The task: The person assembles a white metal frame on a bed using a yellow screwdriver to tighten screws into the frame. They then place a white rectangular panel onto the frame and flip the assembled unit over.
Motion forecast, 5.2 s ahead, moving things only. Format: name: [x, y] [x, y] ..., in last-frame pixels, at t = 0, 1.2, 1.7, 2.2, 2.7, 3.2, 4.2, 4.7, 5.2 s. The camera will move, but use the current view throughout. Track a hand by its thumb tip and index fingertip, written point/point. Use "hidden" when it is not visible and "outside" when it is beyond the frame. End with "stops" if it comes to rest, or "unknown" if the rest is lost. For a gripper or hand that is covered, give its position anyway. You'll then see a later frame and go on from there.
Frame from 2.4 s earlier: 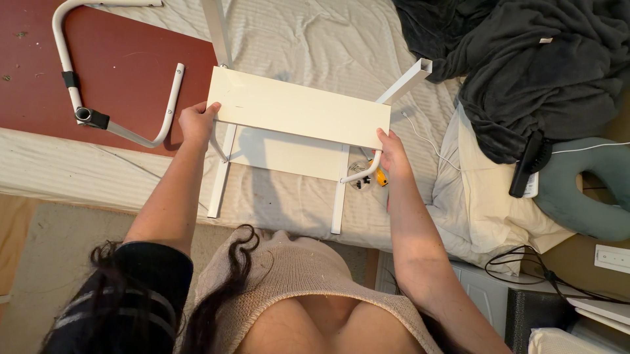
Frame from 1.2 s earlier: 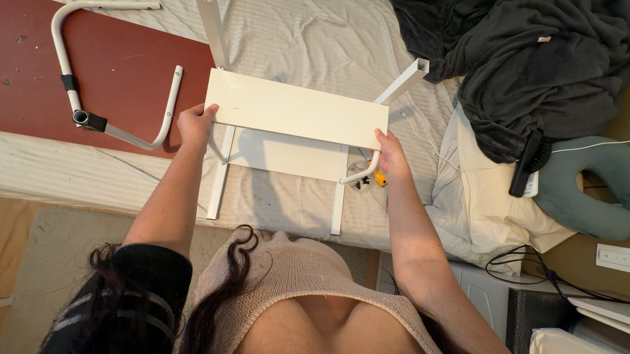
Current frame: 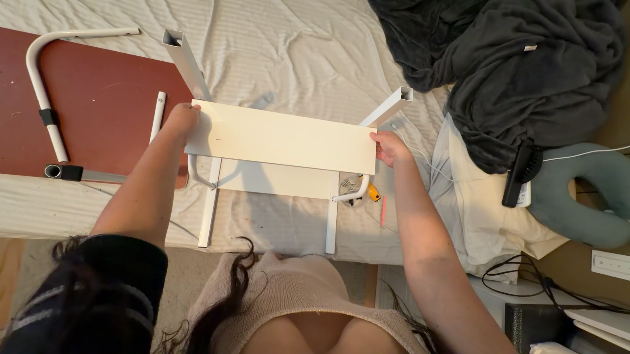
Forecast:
white and red rectangular panel: [282, 138] [280, 134] [279, 137] [282, 143] [280, 145] [281, 143] [282, 163] [282, 175] [282, 198]
white metal frame with shelf: [279, 172] [275, 168] [274, 153] [278, 142] [280, 114] [276, 112] [282, 127] [279, 131] [283, 149]
left hand: [198, 106]/[197, 110] [180, 99]/[186, 102] [150, 95]/[180, 94] [138, 90]/[169, 91] [149, 100]/[167, 96] [152, 105]/[168, 100] [168, 132]/[178, 131] [171, 139]/[178, 138] [176, 171]/[181, 171]
right hand: [370, 134]/[365, 134] [377, 130]/[371, 126] [384, 132]/[378, 125] [389, 134]/[390, 123] [384, 129]/[386, 120] [384, 130]/[387, 127] [378, 147]/[384, 143] [379, 163]/[382, 152] [390, 185]/[386, 176]

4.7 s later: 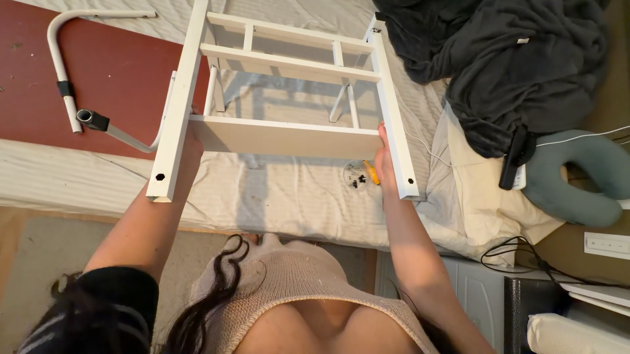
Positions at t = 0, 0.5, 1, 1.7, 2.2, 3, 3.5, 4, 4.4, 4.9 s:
white and red rectangular panel: [289, 139] [289, 162] [286, 173] [297, 181] [290, 190] [286, 185] [287, 189] [286, 184] [289, 164] [285, 151]
white metal frame with shelf: [289, 84] [291, 104] [288, 114] [295, 130] [292, 137] [298, 139] [299, 142] [297, 138] [298, 127] [311, 116]
left hand: [185, 98]/[192, 98] [189, 133]/[193, 133] [190, 146]/[193, 149] [206, 160]/[214, 167] [202, 169]/[205, 170] [204, 157]/[210, 155] [210, 169]/[213, 172] [213, 167]/[218, 173] [210, 146]/[216, 149] [204, 131]/[211, 126]
right hand: [382, 130]/[386, 121] [393, 153]/[389, 145] [385, 166]/[378, 164] [378, 178]/[372, 176] [377, 183]/[376, 183] [371, 188]/[372, 181] [365, 187]/[361, 190] [358, 181]/[354, 181] [357, 155]/[364, 142] [373, 143]/[367, 137]

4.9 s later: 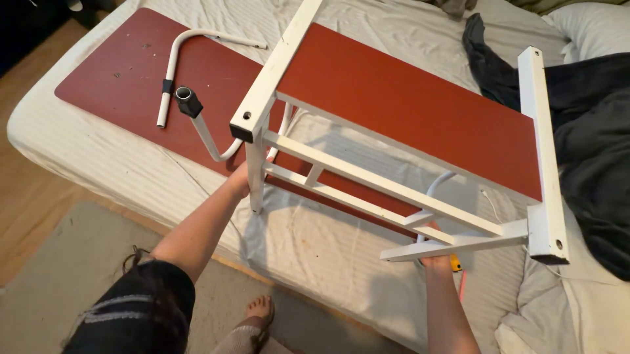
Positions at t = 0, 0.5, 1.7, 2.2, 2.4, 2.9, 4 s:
white and red rectangular panel: [342, 200] [338, 212] [340, 209] [338, 212] [337, 213] [332, 219] [318, 215]
white metal frame with shelf: [379, 172] [372, 184] [370, 177] [365, 174] [363, 170] [357, 171] [334, 164]
left hand: [272, 157]/[279, 155] [270, 166]/[276, 160] [276, 174]/[280, 174] [274, 181]/[274, 180] [272, 181]/[274, 181] [273, 177]/[278, 182] [396, 259]/[369, 241]
right hand: [438, 220]/[431, 211] [429, 238]/[427, 232] [418, 232]/[423, 228] [413, 237]/[423, 234] [412, 236]/[413, 237] [417, 241]/[409, 240] [390, 235]/[383, 234]

